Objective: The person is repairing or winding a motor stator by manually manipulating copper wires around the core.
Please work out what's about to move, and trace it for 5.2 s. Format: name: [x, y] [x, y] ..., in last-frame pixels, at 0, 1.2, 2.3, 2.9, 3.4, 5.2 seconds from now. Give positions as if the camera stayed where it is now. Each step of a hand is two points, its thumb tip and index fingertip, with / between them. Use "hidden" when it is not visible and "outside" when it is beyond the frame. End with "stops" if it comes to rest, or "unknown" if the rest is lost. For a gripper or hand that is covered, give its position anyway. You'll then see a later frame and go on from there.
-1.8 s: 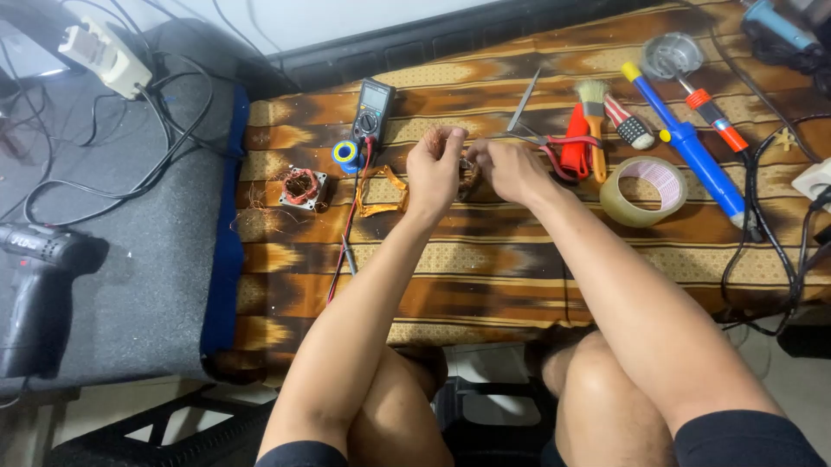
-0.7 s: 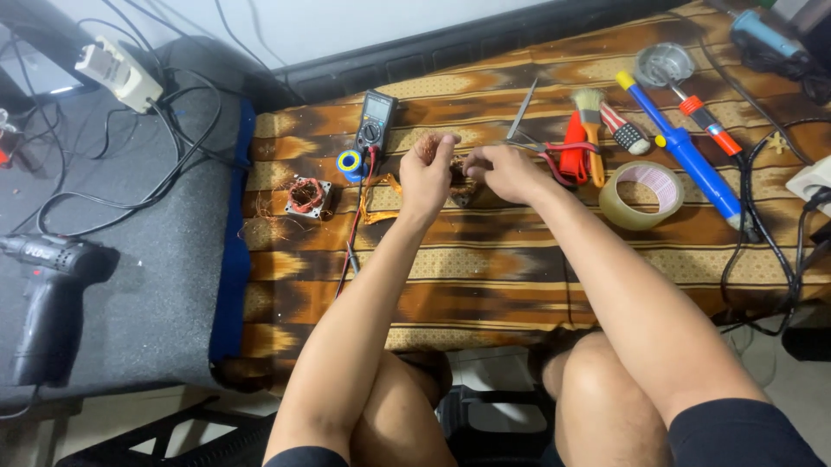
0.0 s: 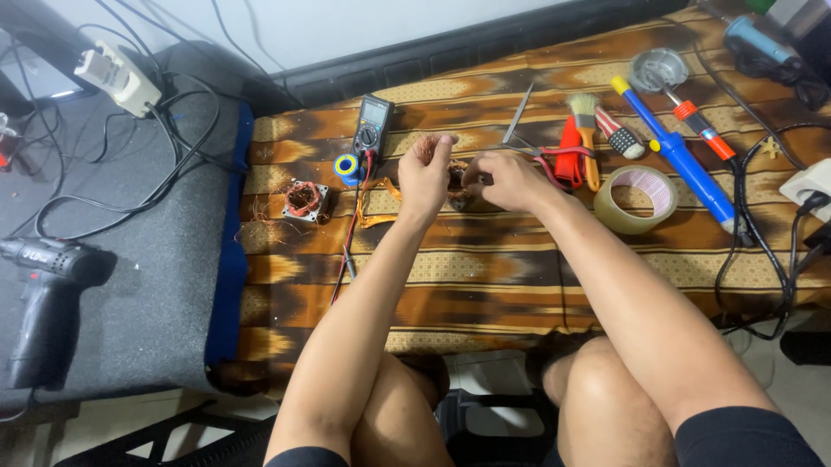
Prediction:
brown copper-wound motor stator: [460, 184] [459, 186] [476, 190] stops
left hand: [447, 139]/[456, 139] [446, 139]/[455, 140] [436, 131]/[445, 131] [422, 126]/[429, 134] [441, 125]/[440, 130] unknown
right hand: [465, 191]/[465, 182] [466, 183]/[463, 180] [487, 162]/[485, 161] [559, 122]/[545, 124] [479, 195]/[475, 163] [560, 135]/[553, 137]

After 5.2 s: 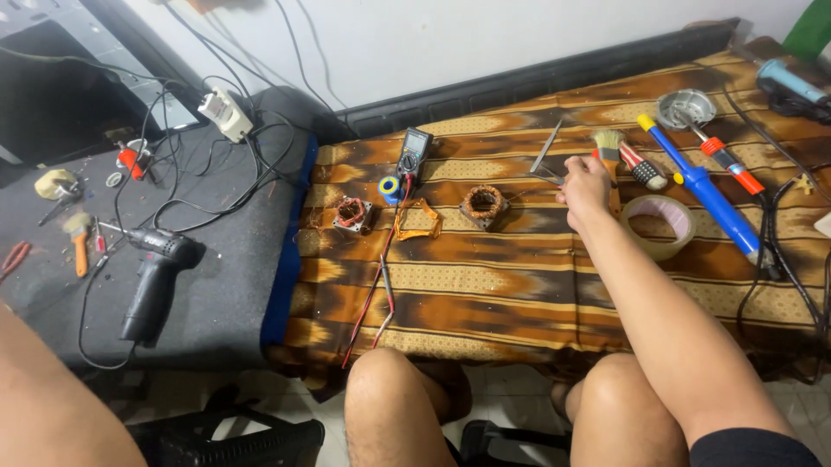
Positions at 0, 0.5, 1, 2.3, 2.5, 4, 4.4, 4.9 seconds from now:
brown copper-wound motor stator: [483, 205] [483, 205] [483, 205] [515, 190] [523, 196] [530, 203] [524, 196] [527, 196]
right hand: [572, 160]/[565, 162] [680, 111]/[660, 107] outside [534, 195]/[518, 195] [538, 191]/[520, 192] [572, 197]/[570, 178] [549, 202]/[549, 211] [557, 201]/[550, 209]

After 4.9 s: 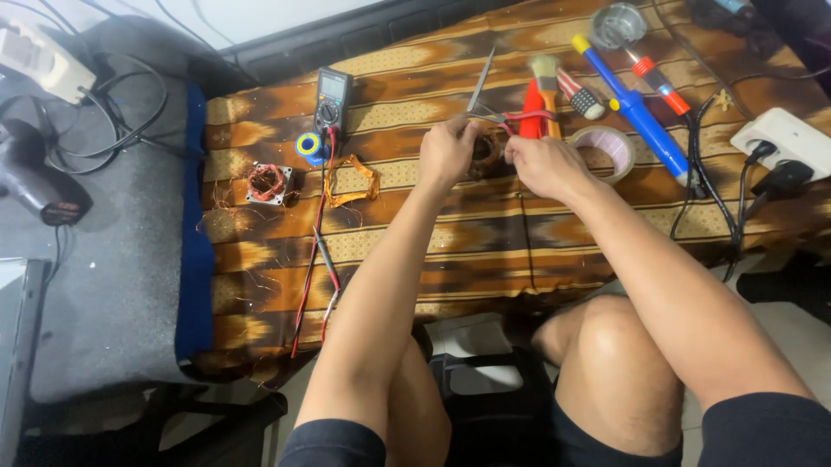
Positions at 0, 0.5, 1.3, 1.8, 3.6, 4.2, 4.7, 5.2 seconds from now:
left hand: [478, 124]/[478, 129] [490, 152]/[488, 142] [480, 150]/[480, 143] [484, 156]/[488, 149] [491, 145]/[489, 138] [490, 146]/[488, 137] [467, 146]/[475, 141] [473, 145]/[476, 141]

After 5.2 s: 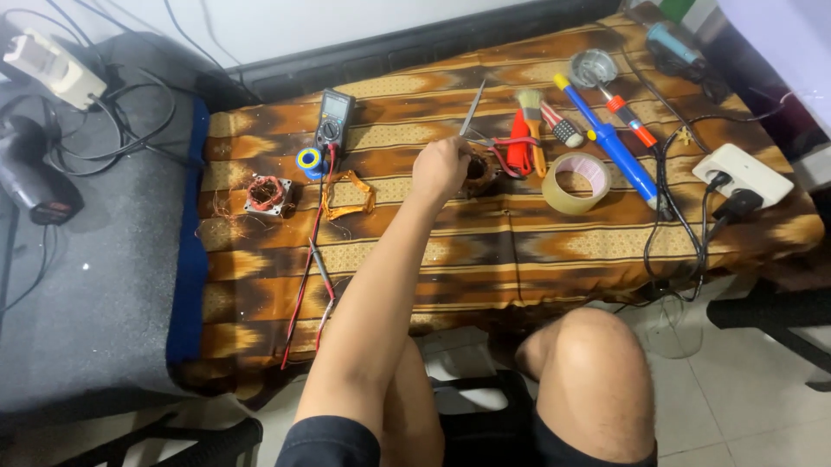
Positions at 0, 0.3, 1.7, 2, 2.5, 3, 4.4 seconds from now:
left hand: [467, 160]/[469, 156] [469, 159]/[471, 155] [453, 148]/[455, 146] [453, 147]/[454, 143] [424, 147]/[432, 144] [433, 148]/[439, 149] [477, 162]/[475, 155]

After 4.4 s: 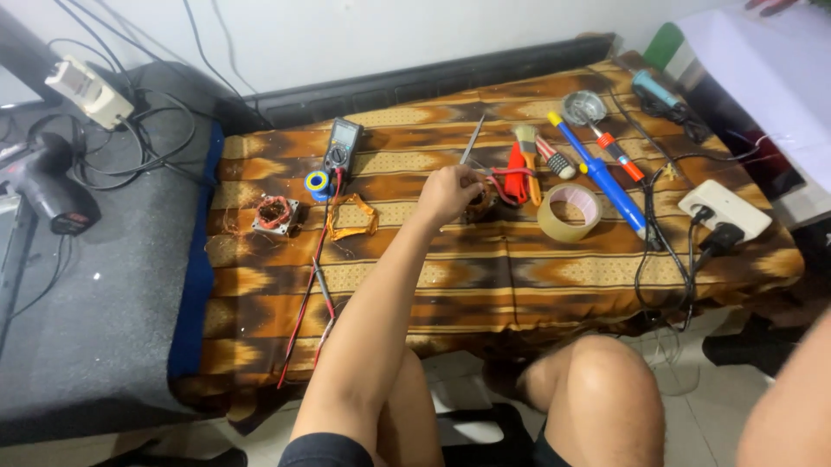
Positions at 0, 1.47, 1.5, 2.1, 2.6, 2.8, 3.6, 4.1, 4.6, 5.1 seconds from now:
brown copper-wound motor stator: [478, 201] [492, 199] [494, 199] [491, 204] [493, 200] [496, 202] hidden hidden [497, 199] [497, 199]
left hand: [482, 189]/[480, 183] [496, 196]/[496, 187] [496, 196]/[497, 187] [492, 213]/[492, 201] [484, 211]/[490, 206] [492, 214]/[489, 200] [514, 164]/[516, 172] [522, 185]/[525, 186] [507, 212]/[508, 210] [519, 201]/[511, 197]
right hand: [807, 194]/[805, 177] [546, 171]/[537, 157] [535, 171]/[525, 159] [558, 179]/[551, 185] [623, 172]/[603, 180] [578, 180]/[567, 180] [542, 182]/[533, 178] [520, 179]/[512, 168] stops

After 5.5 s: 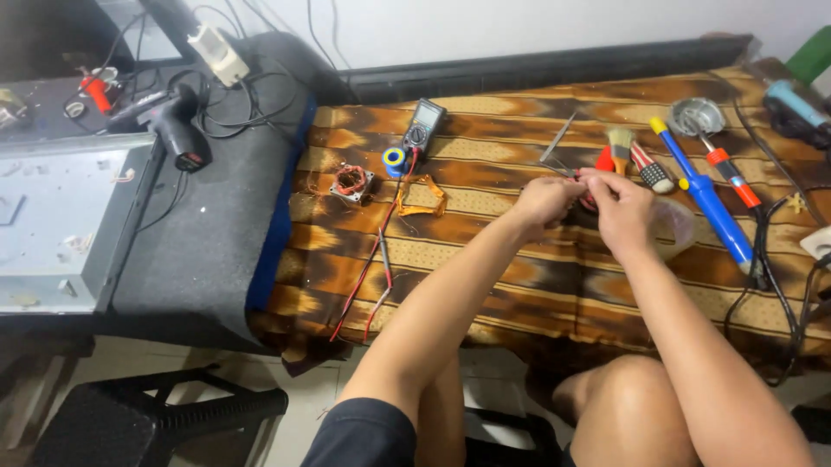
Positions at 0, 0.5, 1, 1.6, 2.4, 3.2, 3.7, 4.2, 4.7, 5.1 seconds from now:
brown copper-wound motor stator: [580, 187] [580, 187] [580, 187] [582, 192] [584, 197] [503, 190] [505, 185] [520, 180] [518, 183] [508, 184]
left hand: [584, 184]/[579, 196] [573, 189]/[573, 195] [570, 185]/[569, 191] [581, 188]/[582, 191] [549, 177]/[546, 181] [504, 183]/[505, 183] [512, 197]/[512, 193] [509, 196]/[510, 192] [496, 193]/[494, 191] [494, 191]/[492, 190]
right hand: [584, 174]/[579, 174] [655, 172]/[632, 183] [590, 186]/[584, 174] [637, 178]/[631, 181] [576, 209]/[577, 192] [531, 215]/[534, 187] [528, 205]/[530, 192] [523, 202]/[525, 185] [518, 191]/[520, 192] [517, 198]/[517, 191]

